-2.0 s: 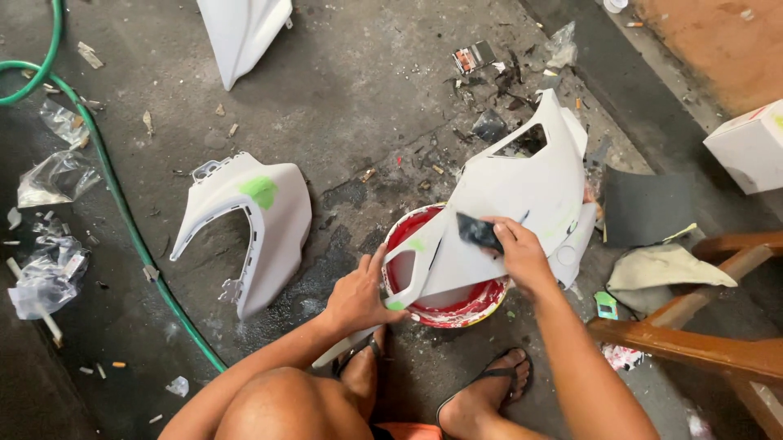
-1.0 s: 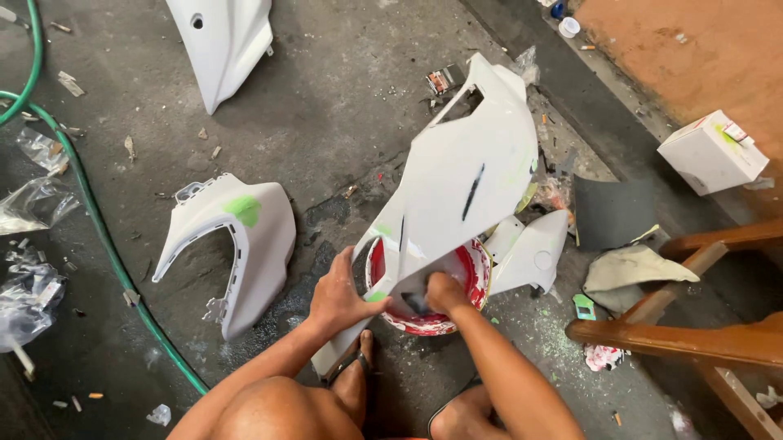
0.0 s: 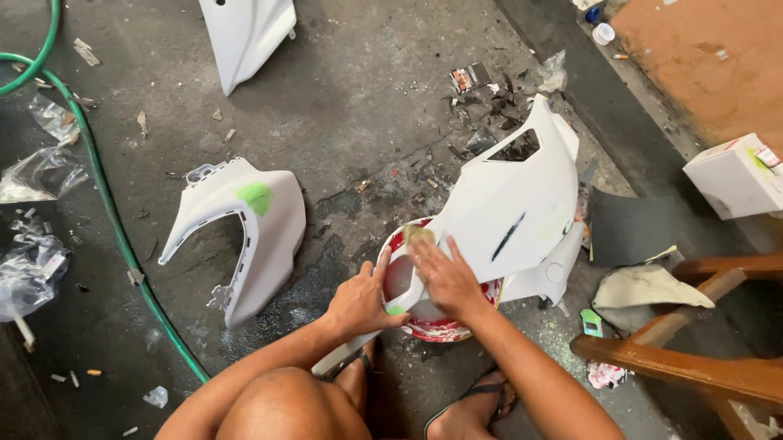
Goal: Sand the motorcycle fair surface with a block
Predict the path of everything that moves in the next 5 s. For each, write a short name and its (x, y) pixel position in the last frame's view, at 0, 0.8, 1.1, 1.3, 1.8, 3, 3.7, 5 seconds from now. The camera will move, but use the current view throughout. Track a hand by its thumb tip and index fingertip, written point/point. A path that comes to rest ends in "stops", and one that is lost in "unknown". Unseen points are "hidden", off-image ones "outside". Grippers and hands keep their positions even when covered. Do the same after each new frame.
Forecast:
long white motorcycle fairing panel: (485, 222) (486, 219) (484, 227) (480, 235) (489, 264) (478, 224) (473, 214) (474, 214)
small folded sandpaper block: (417, 237) (400, 253) (458, 264) (484, 284) (526, 281) (476, 290) (410, 265) (406, 265)
left hand: (410, 320)/(387, 248) (410, 319)/(388, 252) (413, 324)/(389, 247) (401, 325)/(375, 250) (312, 334)/(299, 298) (420, 329)/(384, 274) (428, 330)/(389, 272) (429, 333)/(392, 274)
right hand: (414, 273)/(403, 247) (415, 265)/(406, 244) (475, 249)/(463, 243) (493, 279)/(489, 266) (517, 288)/(519, 268) (471, 294)/(461, 289) (421, 283)/(405, 272) (423, 279)/(407, 270)

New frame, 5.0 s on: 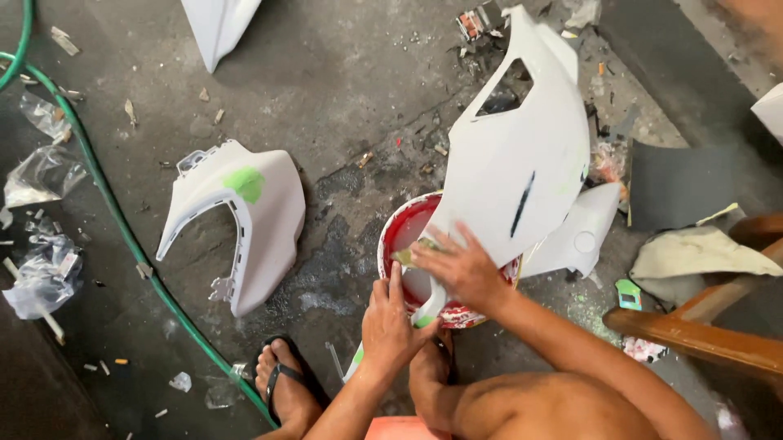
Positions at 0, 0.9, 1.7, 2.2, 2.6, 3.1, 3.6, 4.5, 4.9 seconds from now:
small folded sandpaper block: (410, 254) (437, 219) (438, 217) (433, 224) (422, 250) (428, 251) (428, 251) (439, 233) (433, 242)
right hand: (429, 269)/(411, 260) (460, 238)/(434, 222) (460, 234)/(437, 220) (453, 241)/(430, 225) (438, 270)/(417, 260) (443, 268)/(425, 259) (444, 270)/(425, 260) (448, 248)/(436, 240) (450, 253)/(429, 244)

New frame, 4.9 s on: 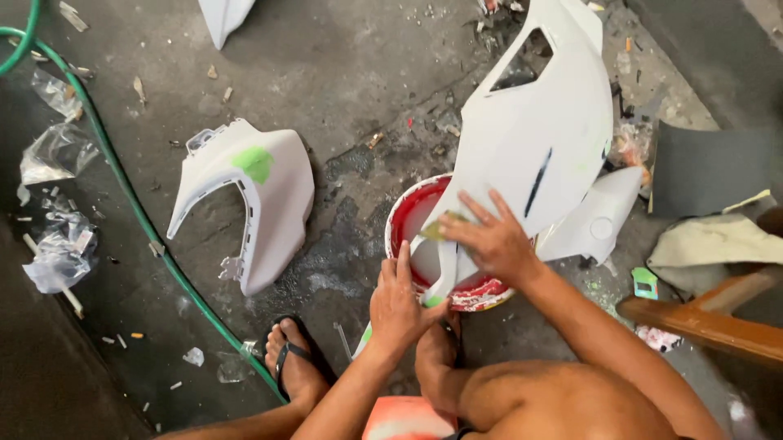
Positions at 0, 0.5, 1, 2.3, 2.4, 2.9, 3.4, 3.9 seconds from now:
small folded sandpaper block: (442, 227) (441, 227) (443, 220) (442, 207) (420, 235) (429, 218) (443, 207) (457, 208)
right hand: (459, 239)/(438, 229) (454, 238)/(435, 228) (457, 232)/(442, 222) (462, 220)/(442, 208) (438, 251)/(417, 242) (448, 236)/(426, 226) (461, 229)/(439, 214) (475, 221)/(457, 210)

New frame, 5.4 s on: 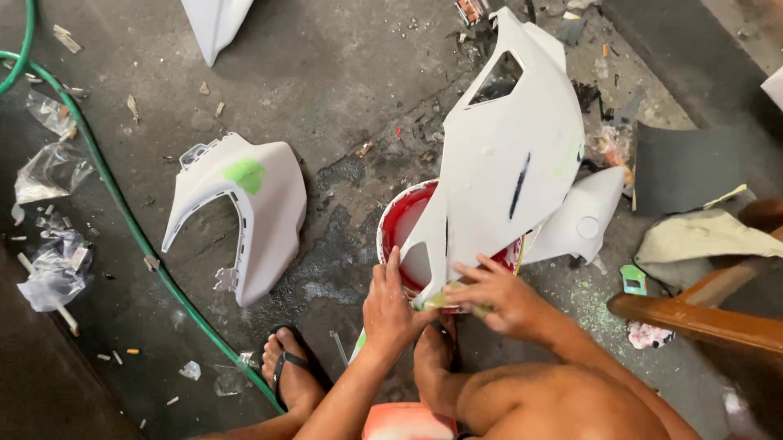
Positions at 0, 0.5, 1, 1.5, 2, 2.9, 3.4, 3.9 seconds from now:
long white motorcycle fairing panel: (482, 178) (480, 165) (460, 125) (455, 139) (451, 144) (453, 141) stops
small folded sandpaper block: (448, 296) (521, 274) (496, 258) (473, 245) (444, 226) (435, 239) (435, 244) (428, 259)
left hand: (440, 315)/(395, 248) (440, 300)/(389, 237) (441, 250)/(382, 201) (392, 248)/(371, 226) (389, 317)/(387, 317) (416, 304)/(393, 318) (420, 304)/(396, 318) (420, 306)/(401, 315)
right hand: (461, 303)/(441, 301) (510, 279)/(500, 279) (451, 244)/(449, 248) (488, 239)/(476, 232) (459, 247)/(455, 225) (452, 258)/(428, 244) (449, 263)/(427, 249) (451, 280)/(422, 267)

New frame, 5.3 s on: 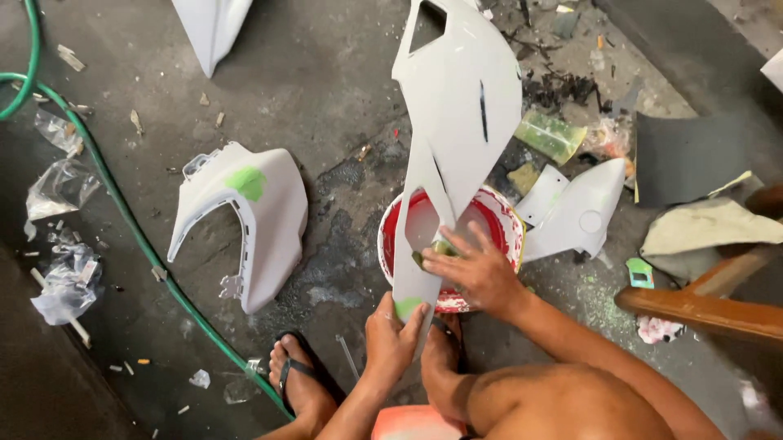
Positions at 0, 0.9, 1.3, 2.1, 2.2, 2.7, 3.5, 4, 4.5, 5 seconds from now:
long white motorcycle fairing panel: (448, 137) (450, 142) (443, 142) (437, 142) (435, 138) (431, 136) (427, 134) (413, 131) (411, 132) (418, 134)
small folded sandpaper block: (431, 253) (457, 242) (441, 267) (442, 235) (429, 268) (428, 262) (414, 260) (465, 244) (497, 242) (528, 240)
left hand: (425, 305)/(407, 315) (424, 305)/(416, 303) (412, 304)/(408, 303) (398, 301)/(397, 297) (398, 299)/(398, 292) (393, 300)/(395, 294) (393, 298)/(394, 296) (382, 296)/(386, 294) stops
right hand: (462, 273)/(424, 263) (471, 268)/(448, 245) (454, 292)/(423, 277) (447, 254)/(421, 240) (427, 307)/(407, 276) (438, 280)/(406, 275) (429, 284)/(405, 272) (469, 245)/(452, 218) (423, 279)/(390, 253) (446, 247)/(419, 211)

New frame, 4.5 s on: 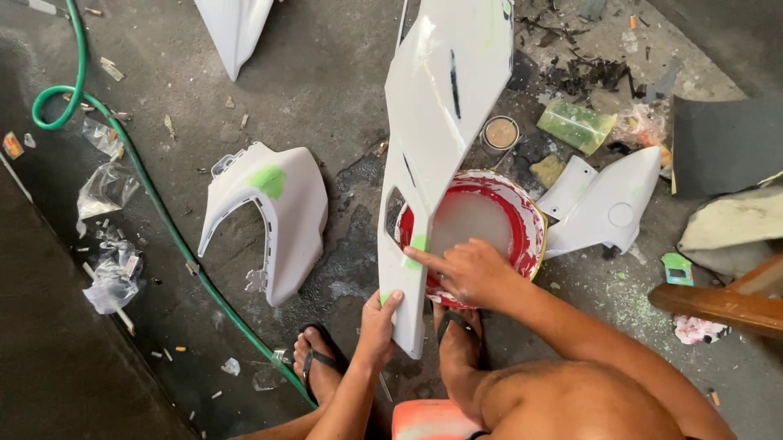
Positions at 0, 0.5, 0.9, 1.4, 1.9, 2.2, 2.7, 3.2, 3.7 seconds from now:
long white motorcycle fairing panel: (428, 127) (436, 128) (443, 130) (475, 136) (512, 158) (538, 169) (653, 118) (615, 111) (666, 115)
small folded sandpaper block: (509, 243) (544, 241) (567, 239) (597, 288) (599, 352) (634, 396) (659, 318) (670, 283) (670, 283)
large dark sandpaper sheet: (727, 144) (727, 144) (727, 144) (727, 144) (727, 144) (727, 144) (727, 144) (727, 144) (712, 133)
left hand: (399, 293)/(403, 290) (403, 293)/(405, 290) (405, 290)/(405, 288) (443, 299)/(440, 286) (462, 314)/(421, 284) (517, 315)/(501, 278) (564, 274)/(536, 219) (550, 248)/(528, 191) (611, 243)/(610, 193)
right hand: (441, 277)/(407, 251) (464, 244)/(436, 208) (544, 226)/(540, 219) (561, 270)/(570, 260) (543, 281)/(550, 266) (566, 296)/(574, 284) (601, 273)/(604, 272) (707, 198)/(711, 190) (733, 185)/(742, 171)

